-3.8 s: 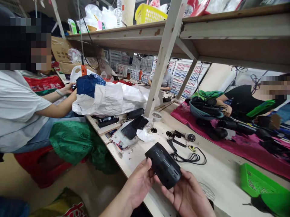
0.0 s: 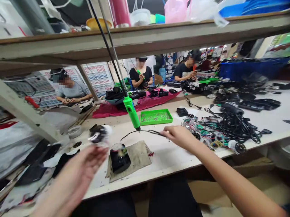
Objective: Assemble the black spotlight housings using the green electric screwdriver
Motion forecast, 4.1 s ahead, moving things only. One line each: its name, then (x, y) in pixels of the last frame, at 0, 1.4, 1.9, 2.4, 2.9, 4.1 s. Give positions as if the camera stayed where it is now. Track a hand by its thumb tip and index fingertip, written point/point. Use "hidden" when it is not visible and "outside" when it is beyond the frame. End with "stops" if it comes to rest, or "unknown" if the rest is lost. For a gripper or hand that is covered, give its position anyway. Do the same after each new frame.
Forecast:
light module with black disc and power cord: (100, 135) (138, 147) (140, 152) (139, 152) (133, 151) (133, 165)
left hand: (104, 149)/(108, 149) (134, 149)/(135, 156) (136, 153)/(135, 160) (134, 151)/(132, 158) (128, 155)/(128, 160) (129, 166)/(129, 168)
right hand: (159, 137)/(161, 143) (147, 152)/(142, 144) (145, 145)/(145, 147) (144, 146)/(146, 149) (139, 156)/(138, 148) (139, 160)/(138, 160)

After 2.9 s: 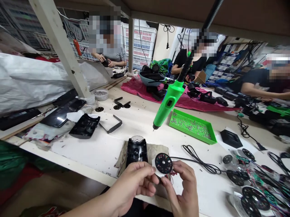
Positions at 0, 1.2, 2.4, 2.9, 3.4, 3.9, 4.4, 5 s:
black housing half with clear lens: (137, 152) (137, 152) (134, 152) (141, 152) (144, 151) (145, 150) stops
light module with black disc and power cord: (163, 165) (154, 179) (189, 156) (145, 153) (140, 148) (143, 146) stops
left hand: (156, 168)/(153, 174) (147, 175)/(149, 181) (128, 172)/(131, 165) (139, 164)/(133, 139) (139, 163)/(136, 142) (141, 162)/(138, 138) stops
right hand: (168, 177)/(173, 167) (165, 179)/(164, 179) (194, 159)/(189, 161) (153, 150)/(151, 151) (146, 145)/(146, 147) (148, 143)/(149, 146) (151, 145)/(150, 147) (150, 146)/(149, 148)

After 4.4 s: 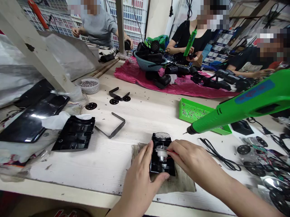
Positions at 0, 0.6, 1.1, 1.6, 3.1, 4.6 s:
light module with black disc and power cord: (162, 153) (162, 154) (163, 153) (167, 151) (169, 152) (163, 154)
left hand: (161, 170)/(153, 141) (160, 170)/(152, 141) (162, 169)/(153, 141) (162, 169)/(153, 140) (165, 168)/(152, 139) (162, 162)/(152, 139)
right hand: (171, 151)/(171, 154) (171, 152)/(169, 155) (171, 152)/(171, 155) (177, 150)/(175, 153) (179, 152)/(178, 154) (189, 168)/(180, 152)

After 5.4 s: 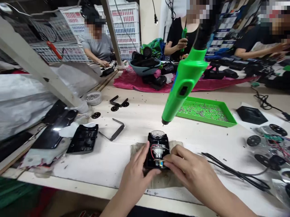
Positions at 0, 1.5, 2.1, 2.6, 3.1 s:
light module with black disc and power cord: (158, 153) (159, 151) (162, 150) stops
left hand: (154, 167)/(148, 142) (158, 166)/(164, 163) (162, 166)/(168, 163) (166, 168)/(172, 164) (163, 166)/(170, 166)
right hand: (170, 162)/(164, 163) (181, 157)/(180, 159) (187, 157)/(185, 161) (180, 161)/(179, 167) (182, 172)/(174, 164)

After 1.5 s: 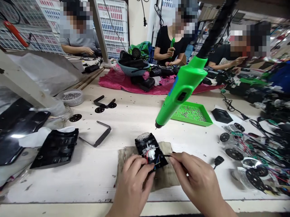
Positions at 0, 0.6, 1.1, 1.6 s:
left hand: (149, 169)/(155, 165) (153, 169)/(158, 165) (157, 170)/(162, 166) (154, 169)/(160, 168)
right hand: (172, 158)/(170, 160) (175, 157)/(174, 161) (169, 161)/(168, 167) (172, 173)/(164, 165)

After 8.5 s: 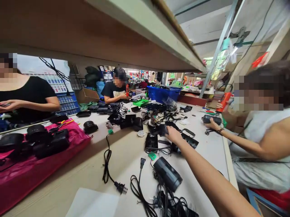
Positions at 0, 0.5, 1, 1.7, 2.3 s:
black curved housing half: (162, 130) (170, 121) hidden hidden hidden

